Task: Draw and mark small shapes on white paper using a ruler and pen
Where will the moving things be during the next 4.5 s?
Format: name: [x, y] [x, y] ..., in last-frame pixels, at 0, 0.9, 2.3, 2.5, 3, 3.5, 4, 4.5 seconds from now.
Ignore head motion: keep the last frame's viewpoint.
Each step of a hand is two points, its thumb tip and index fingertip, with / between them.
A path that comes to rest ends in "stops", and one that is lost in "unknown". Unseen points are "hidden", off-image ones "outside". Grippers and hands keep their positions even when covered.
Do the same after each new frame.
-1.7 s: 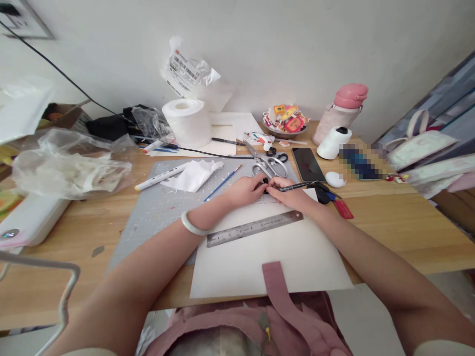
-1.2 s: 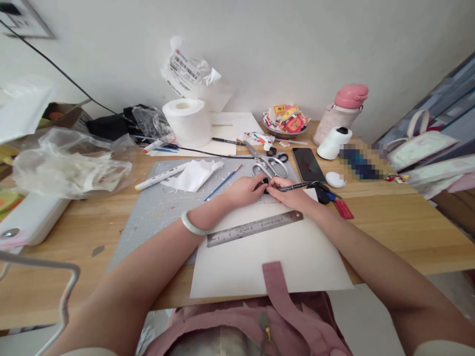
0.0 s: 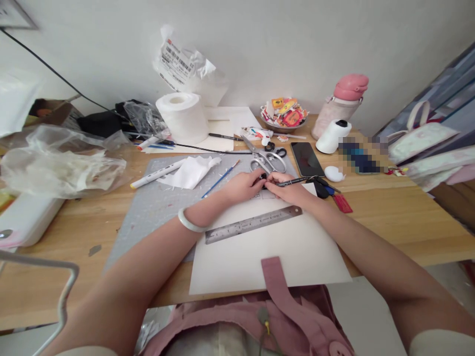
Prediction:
black marker pen: [290, 182] [291, 180] [292, 180] [292, 180] [292, 178] [293, 177] [283, 152] [284, 158]
right hand: [266, 184]/[268, 188] [267, 183]/[269, 187] [268, 185]/[272, 186] [270, 185]/[273, 185] [272, 183]/[274, 182] [271, 184]/[273, 183] [269, 161]/[273, 165] [267, 164]/[270, 169]

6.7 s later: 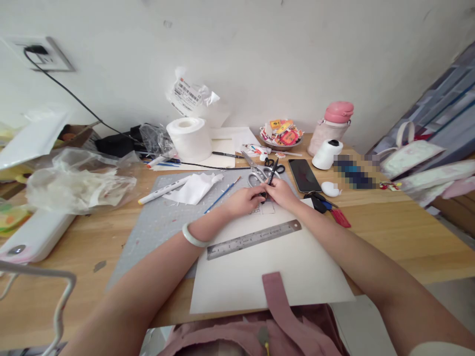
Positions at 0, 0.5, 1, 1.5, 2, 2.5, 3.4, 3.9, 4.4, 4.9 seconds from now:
black marker pen: [272, 174] [272, 175] [272, 174] [272, 174] [272, 174] [278, 173] [286, 187] [285, 198] [280, 189] [280, 188]
small black cap: [263, 195] [264, 195] [264, 195] [263, 195] [263, 195] [254, 184] stops
left hand: [263, 199]/[267, 200] [263, 200]/[268, 200] [263, 199]/[268, 201] [263, 199]/[267, 200] [263, 200]/[268, 201] [256, 188]/[259, 191] [254, 191]/[253, 191] stops
right hand: [261, 185]/[265, 191] [258, 185]/[267, 194] [260, 185]/[265, 192] [260, 185]/[265, 191] [258, 186]/[264, 194] [262, 181]/[267, 186] [268, 186]/[270, 193] [266, 196]/[270, 198] stops

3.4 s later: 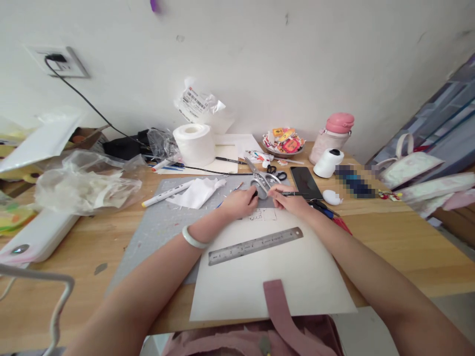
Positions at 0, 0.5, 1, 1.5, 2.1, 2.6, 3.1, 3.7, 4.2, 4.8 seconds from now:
black marker pen: [288, 194] [286, 205] [282, 195] stops
right hand: [270, 193]/[272, 199] [268, 202]/[271, 205] [264, 200]/[270, 201] stops

